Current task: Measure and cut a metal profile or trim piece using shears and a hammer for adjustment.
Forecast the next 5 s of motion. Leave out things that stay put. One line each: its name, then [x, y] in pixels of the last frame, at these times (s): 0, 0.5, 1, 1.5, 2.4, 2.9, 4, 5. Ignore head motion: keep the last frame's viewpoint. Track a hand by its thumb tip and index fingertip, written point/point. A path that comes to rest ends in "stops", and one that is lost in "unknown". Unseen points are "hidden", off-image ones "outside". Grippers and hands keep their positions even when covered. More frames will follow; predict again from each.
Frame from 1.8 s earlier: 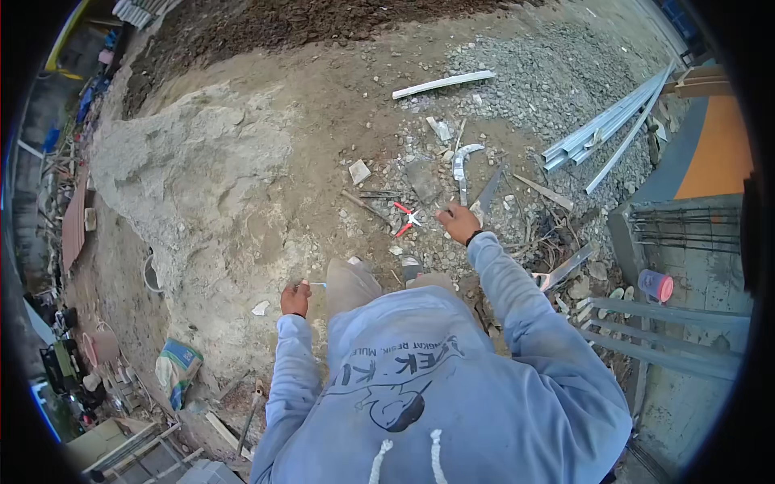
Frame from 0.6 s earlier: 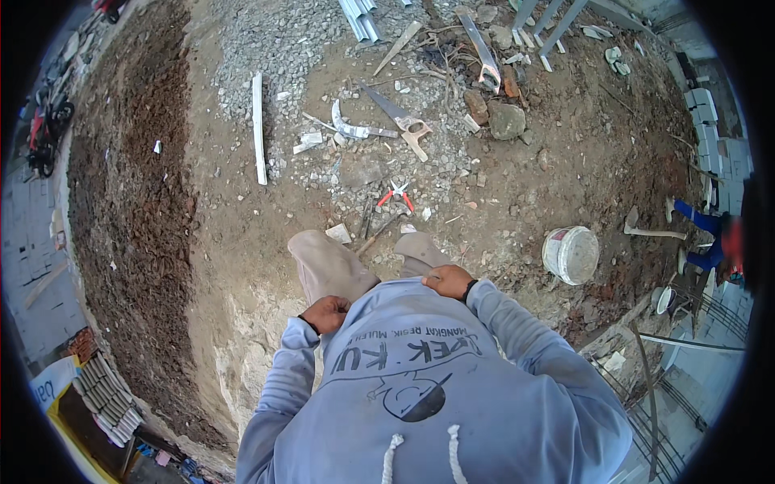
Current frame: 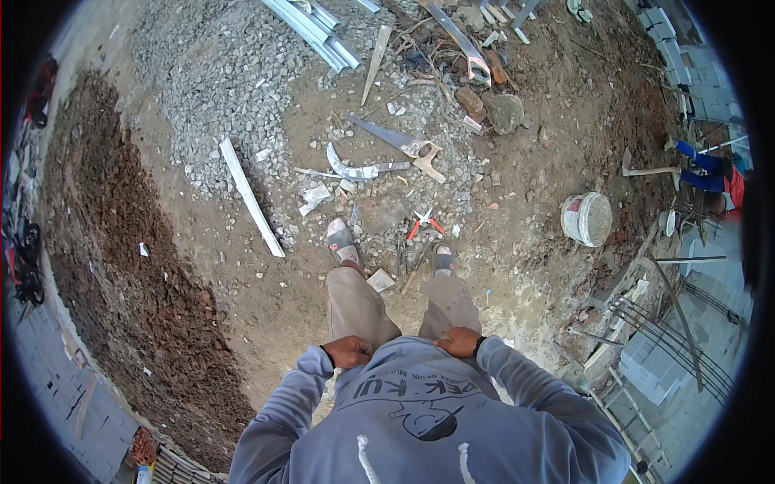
long galvanized metal profile: [303, 31] [303, 31] [303, 31] [283, 54] [398, 150] [427, 181] [372, 180] [379, 186]
red-handled shears: [424, 221] [424, 221] [424, 221] [424, 221] [424, 221] [424, 221] [435, 216] [430, 205]
left hand: [370, 361]/[371, 361] [340, 151]/[339, 157] [335, 57]/[327, 66] [288, 84]/[292, 83] [367, 205]/[362, 204] [393, 199]/[390, 191] [374, 189]/[392, 183] [404, 209]/[405, 211]
right hand: [434, 345]/[443, 346] [395, 223]/[407, 214] [385, 203]/[397, 195] [386, 202]/[396, 197] [398, 187]/[395, 188] [440, 179]/[442, 175] [434, 223]/[431, 217] [431, 212]/[422, 209]

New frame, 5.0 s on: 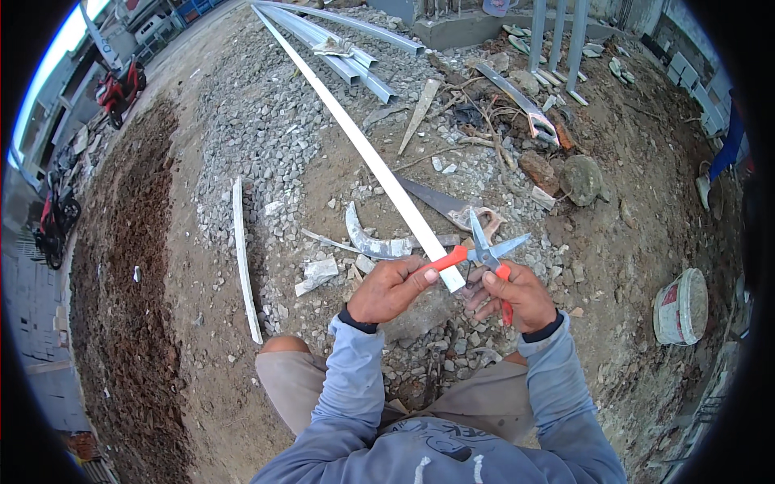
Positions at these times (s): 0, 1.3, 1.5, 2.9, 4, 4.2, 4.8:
long galvanized metal profile: [357, 143] [399, 177] [386, 191] [382, 185] stops
red-handled shears: [484, 257] [476, 330] [461, 333] [440, 318] [431, 317] stops
left hand: [432, 266]/[436, 280] [411, 238]/[449, 239] [392, 250]/[434, 247] [392, 254]/[428, 252] [395, 258]/[425, 258] stops
right hand: [487, 275]/[470, 274] [469, 353]/[466, 335] [460, 352]/[465, 334] [444, 329]/[456, 310] stops

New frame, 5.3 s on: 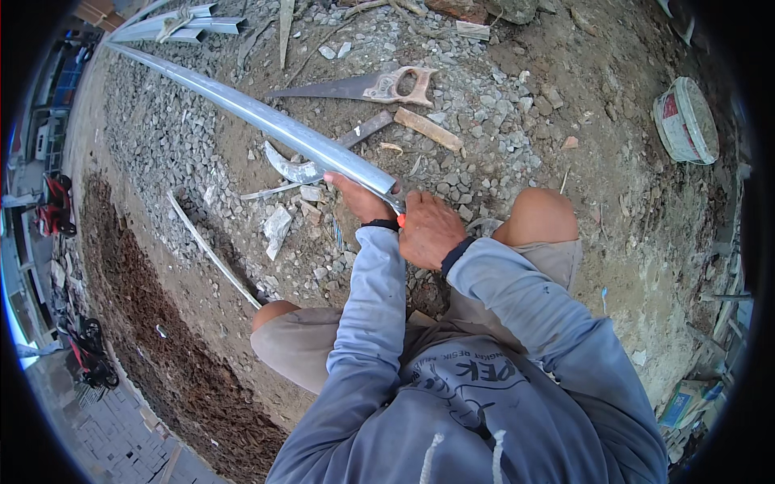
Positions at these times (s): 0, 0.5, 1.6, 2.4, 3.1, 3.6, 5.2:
long galvanized metal profile: [260, 115] [259, 116] [260, 114] [262, 116] [261, 115] [260, 115] [268, 154]
red-handled shears: [400, 214] [398, 215] [398, 215] [397, 217] [394, 214] [394, 214] [392, 235]
left hand: [322, 178]/[359, 162] [323, 179]/[360, 163] [323, 178]/[361, 166] [321, 181]/[362, 166] [323, 180]/[358, 164] [322, 181]/[357, 164] [320, 197]/[349, 178]
right hand: [405, 226]/[416, 204] [405, 226]/[417, 207] [405, 225]/[415, 207] [404, 233]/[411, 207] [401, 223]/[411, 205] [400, 224]/[412, 206] [398, 257]/[401, 245]

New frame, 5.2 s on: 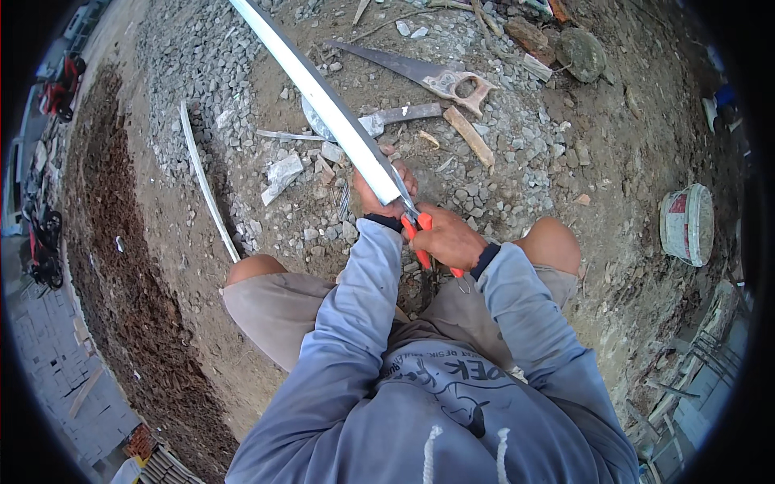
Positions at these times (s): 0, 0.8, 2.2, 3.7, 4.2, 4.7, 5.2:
long galvanized metal profile: [317, 94] [321, 99] [327, 98] [342, 100] [330, 107] [336, 92] [343, 100]
red-handled shears: [414, 218] [413, 219] [416, 215] [446, 210] [466, 202] [475, 206] [475, 206]
dark steel pincers: hidden hidden hidden hidden [421, 284] [443, 259] [447, 251]
left hand: [351, 157]/[387, 149] [360, 161]/[390, 151] [355, 159]/[397, 148] [346, 154]/[397, 146] [332, 156]/[386, 147] [349, 154]/[400, 153] [355, 154]/[402, 150]
right hand: [413, 241]/[417, 231] [411, 246]/[418, 241] [412, 239]/[415, 239] [457, 237]/[450, 231] [443, 228]/[470, 214] [434, 285]/[448, 278] [439, 276]/[446, 251]

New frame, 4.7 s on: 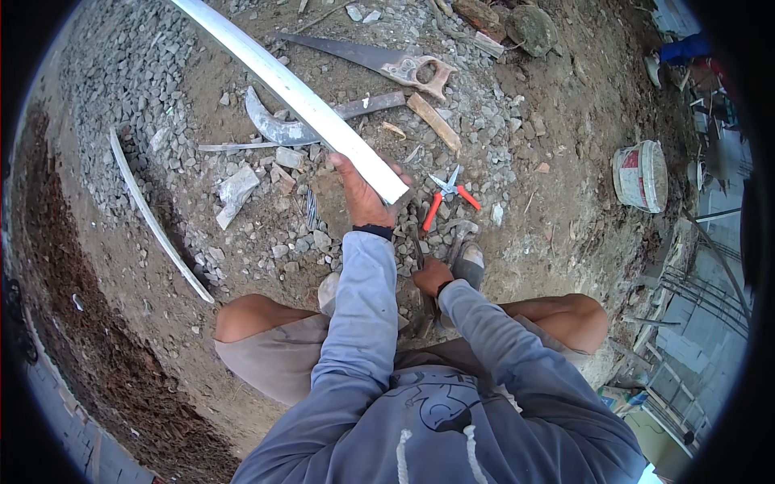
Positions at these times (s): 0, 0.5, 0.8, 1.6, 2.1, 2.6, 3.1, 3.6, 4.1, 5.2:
long galvanized metal profile: [297, 92] [302, 100] [303, 99] [316, 106] [309, 105] [318, 95] [310, 94] [311, 94] [297, 87] [274, 74]
dark steel pincers: [418, 248] [441, 248] [435, 241] [432, 231] [436, 198] [442, 177] [378, 119] [389, 109] [375, 119] [458, 180]
left hand: [322, 163]/[375, 152] [327, 161]/[373, 148] [329, 159]/[376, 149] [337, 158]/[380, 148] [336, 160]/[374, 150] [346, 147]/[381, 139] [339, 156]/[369, 141] [334, 154]/[366, 134] [331, 155]/[359, 138] [316, 145]/[355, 131]
right hand: [414, 275]/[426, 265] [438, 274]/[434, 246] [436, 274]/[431, 233] [441, 259]/[451, 229] [442, 210]/[450, 205] [454, 180]/[446, 161] [398, 131]/[397, 128] [395, 128]/[395, 116] [382, 125]/[378, 111] [477, 194]/[473, 179]

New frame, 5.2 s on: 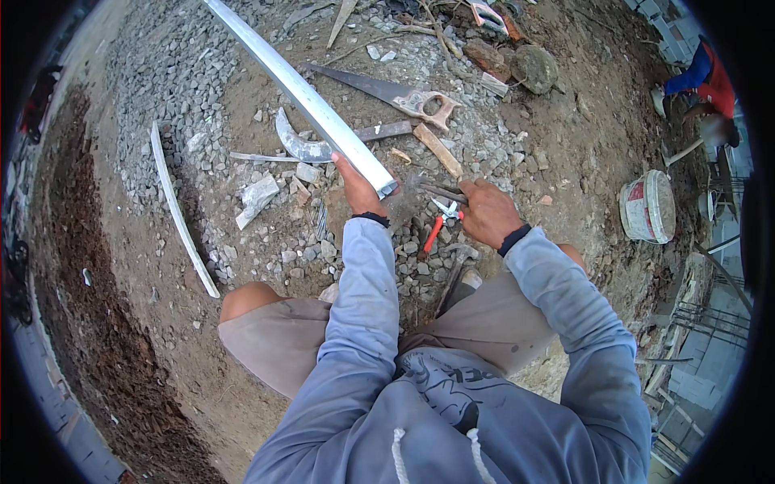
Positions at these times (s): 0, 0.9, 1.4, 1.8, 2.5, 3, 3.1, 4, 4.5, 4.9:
long galvanized metal profile: [303, 94] [312, 99] [320, 103] [320, 106] [313, 105] [312, 96] [314, 93] [311, 89] [306, 84] [314, 91]
dark steel pincers: [451, 194] [459, 154] [453, 149] [418, 123] [391, 121] [463, 182] [454, 198] [439, 206] [439, 208] [447, 228]
left hand: [330, 156]/[365, 151] [340, 147]/[367, 149] [344, 146]/[369, 151] [341, 152]/[368, 152] [335, 156]/[371, 155] [337, 150]/[358, 147] [340, 147]/[361, 145] [340, 141]/[361, 145] [336, 144]/[357, 147] [344, 140]/[367, 149]
right hand: [469, 208]/[466, 195] [469, 153]/[461, 122] [462, 139]/[455, 119] [423, 115]/[411, 110] [394, 114]/[386, 111] [481, 194]/[484, 187] [464, 216]/[468, 207] [442, 219]/[453, 209] [441, 221]/[449, 210] [432, 230]/[440, 232]

